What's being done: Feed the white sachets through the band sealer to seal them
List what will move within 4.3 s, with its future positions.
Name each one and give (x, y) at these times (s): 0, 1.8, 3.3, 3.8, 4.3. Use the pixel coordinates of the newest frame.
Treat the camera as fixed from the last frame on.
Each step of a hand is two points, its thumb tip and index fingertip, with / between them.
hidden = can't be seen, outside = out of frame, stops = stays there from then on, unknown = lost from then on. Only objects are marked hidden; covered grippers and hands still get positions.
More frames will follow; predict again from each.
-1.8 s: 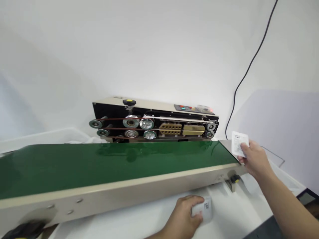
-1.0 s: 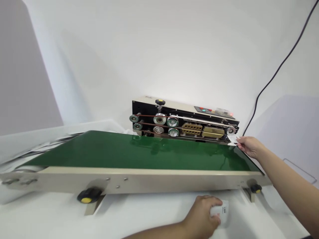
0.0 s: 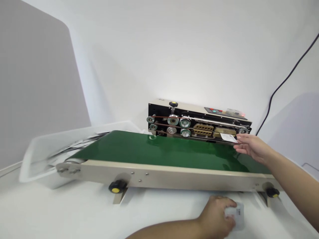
white printed sachet: (229, 138) (185, 134) (185, 134) hidden hidden
left hand: (232, 222)/(236, 207) (234, 225)/(234, 207) (236, 227)/(233, 209) (236, 228)/(229, 209) (236, 226)/(232, 212)

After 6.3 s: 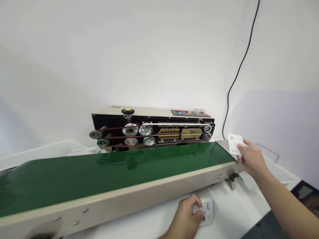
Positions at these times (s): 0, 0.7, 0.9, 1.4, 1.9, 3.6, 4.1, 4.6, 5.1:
white printed sachet: (236, 145) (212, 137) (209, 137) (202, 137) (193, 137) stops
white printed sachet: (204, 211) (204, 212) (204, 212) (205, 212) (207, 214) (257, 170) (228, 137) (214, 137) (208, 137)
right hand: (236, 143)/(237, 139) (215, 136)/(217, 134) (213, 137)/(213, 135) (210, 137)/(210, 135) (220, 226)/(224, 216) (255, 169)/(256, 172) (227, 138)/(228, 136) (217, 138)/(219, 134) (212, 137)/(213, 135)

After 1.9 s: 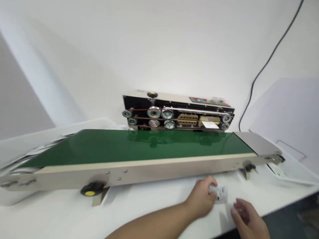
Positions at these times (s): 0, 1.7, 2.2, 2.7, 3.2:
white printed sachet: (219, 194) (279, 164) (247, 128) (231, 127) (225, 127)
right hand: (232, 205)/(235, 199) (277, 163)/(277, 166) (246, 129)/(248, 127) (234, 128)/(236, 125) (229, 127)/(231, 125)

